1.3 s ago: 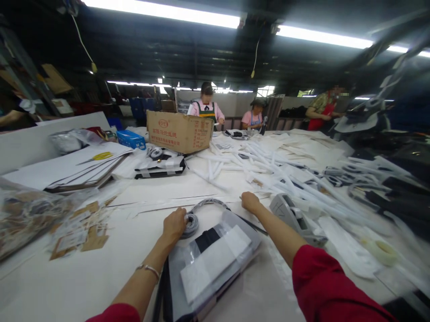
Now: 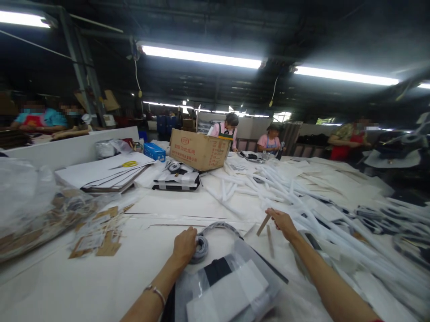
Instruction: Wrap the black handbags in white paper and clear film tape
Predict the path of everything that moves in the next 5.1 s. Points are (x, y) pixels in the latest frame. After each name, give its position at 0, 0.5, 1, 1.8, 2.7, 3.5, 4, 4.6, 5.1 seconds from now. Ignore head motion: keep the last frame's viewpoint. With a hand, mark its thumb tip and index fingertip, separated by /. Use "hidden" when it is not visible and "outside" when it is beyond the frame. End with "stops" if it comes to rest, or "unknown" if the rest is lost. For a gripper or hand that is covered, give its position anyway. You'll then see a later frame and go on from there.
coiled wrapped bag strap: (199, 248) (201, 249) (200, 250) (201, 251) (195, 247) (197, 249) (197, 252) (193, 250) (190, 251)
brown cardboard strip: (263, 224) hidden hidden (251, 234) stops
left hand: (193, 242)/(196, 238) (195, 243)/(196, 239) (199, 244)/(195, 239) (192, 245)/(195, 237) (192, 240)/(192, 237) (191, 242)/(192, 237) (192, 241)/(193, 237) (192, 229)/(195, 241) (193, 227)/(193, 229)
right hand: (268, 210)/(267, 214) (236, 221)/(236, 217) (221, 227)/(220, 229) (202, 222)/(203, 220) (203, 249)/(201, 250) (203, 248)/(201, 249) (198, 242)/(194, 243) (196, 239)/(185, 238) (194, 245)/(186, 243)

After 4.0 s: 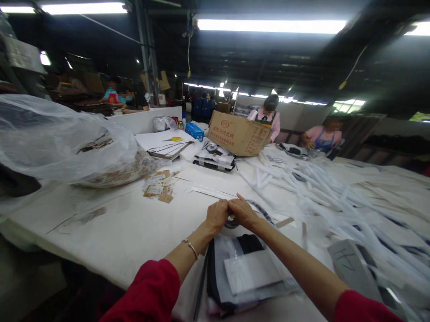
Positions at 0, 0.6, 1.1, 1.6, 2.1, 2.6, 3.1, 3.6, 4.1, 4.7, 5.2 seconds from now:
coiled wrapped bag strap: (231, 219) (227, 216) (225, 217) (228, 218) (231, 219) (233, 219) (233, 219) (233, 221) (235, 225) (234, 227) (233, 222)
left hand: (228, 209)/(229, 207) (227, 200)/(228, 211) (228, 199)/(226, 201) (231, 206)/(226, 207) (234, 214)/(229, 209) (235, 218)/(229, 207) (232, 217)/(230, 208) (234, 218)/(230, 212) (235, 219)/(234, 216) (236, 221)/(236, 221) (234, 214)/(232, 213)
right hand: (232, 211)/(228, 211) (232, 208)/(223, 205) (230, 212)/(224, 209) (229, 208)/(231, 208) (231, 212)/(230, 211) (232, 210)/(234, 215) (233, 212)/(231, 215) (235, 211)/(230, 212) (237, 213)/(233, 221) (236, 223)/(231, 219) (232, 217)/(229, 210)

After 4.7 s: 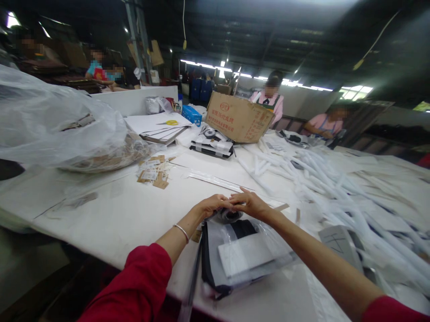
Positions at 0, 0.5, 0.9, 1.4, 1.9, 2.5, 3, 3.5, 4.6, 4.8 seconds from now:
coiled wrapped bag strap: (230, 214) (228, 209) (229, 206) (230, 209) (230, 211) (231, 212) (231, 210) (231, 205) (234, 207) (235, 208)
left hand: (232, 208)/(231, 207) (230, 201)/(227, 200) (230, 198)/(225, 198) (234, 209)/(229, 201) (233, 208)/(228, 200) (233, 210)/(232, 203) (231, 211)/(232, 206) (233, 212)/(229, 200) (232, 209)/(229, 203) (232, 208)/(230, 203)
right hand: (232, 209)/(226, 206) (228, 204)/(225, 197) (227, 207)/(224, 193) (234, 190)/(235, 190) (232, 202)/(232, 201) (235, 203)/(234, 203) (235, 199)/(234, 198) (233, 197)/(233, 200) (232, 203)/(234, 204) (233, 203)/(233, 203)

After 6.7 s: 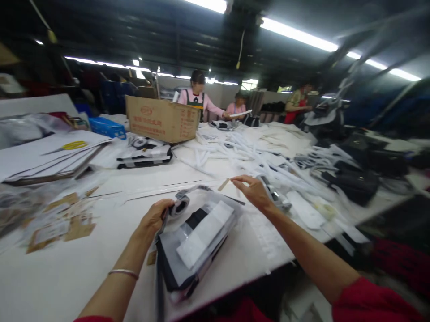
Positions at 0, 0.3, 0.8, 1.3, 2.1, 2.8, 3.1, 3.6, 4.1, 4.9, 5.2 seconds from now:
coiled wrapped bag strap: (179, 207) (180, 204) (178, 203) (179, 204) (186, 198) (186, 198) (183, 202) (178, 208) (187, 199) stops
piece of clear tape: hidden hidden (289, 203) (294, 220) (177, 206) (177, 205) (175, 206) hidden hidden hidden hidden
left hand: (175, 202)/(172, 204) (175, 202)/(173, 202) (173, 201)/(172, 200) (173, 203)/(170, 204) (178, 206)/(174, 206) (179, 207)/(174, 206) (173, 201)/(170, 208) (173, 199)/(169, 205) (155, 200)/(153, 200) (170, 206)/(168, 195) (169, 255)/(176, 231)
right hand: (235, 181)/(231, 181) (293, 201)/(293, 204) (291, 200)/(290, 203) (292, 216)/(293, 220) (179, 206)/(183, 192) (178, 202)/(186, 191) (177, 208)/(181, 191) (176, 206)/(170, 193) (183, 192)/(178, 178) (232, 218)/(229, 202) (227, 234)/(221, 220)

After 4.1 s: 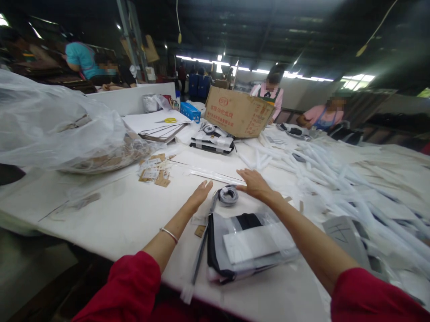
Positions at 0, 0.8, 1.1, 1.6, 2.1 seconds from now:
left hand: (214, 183)/(210, 181) (227, 195)/(226, 184) (217, 239)/(226, 221) (215, 240)/(226, 219) (212, 233)/(226, 222)
right hand: (237, 187)/(236, 171) (291, 245)/(288, 224) (278, 259)/(272, 237) (273, 263)/(274, 234) (280, 262)/(273, 236)

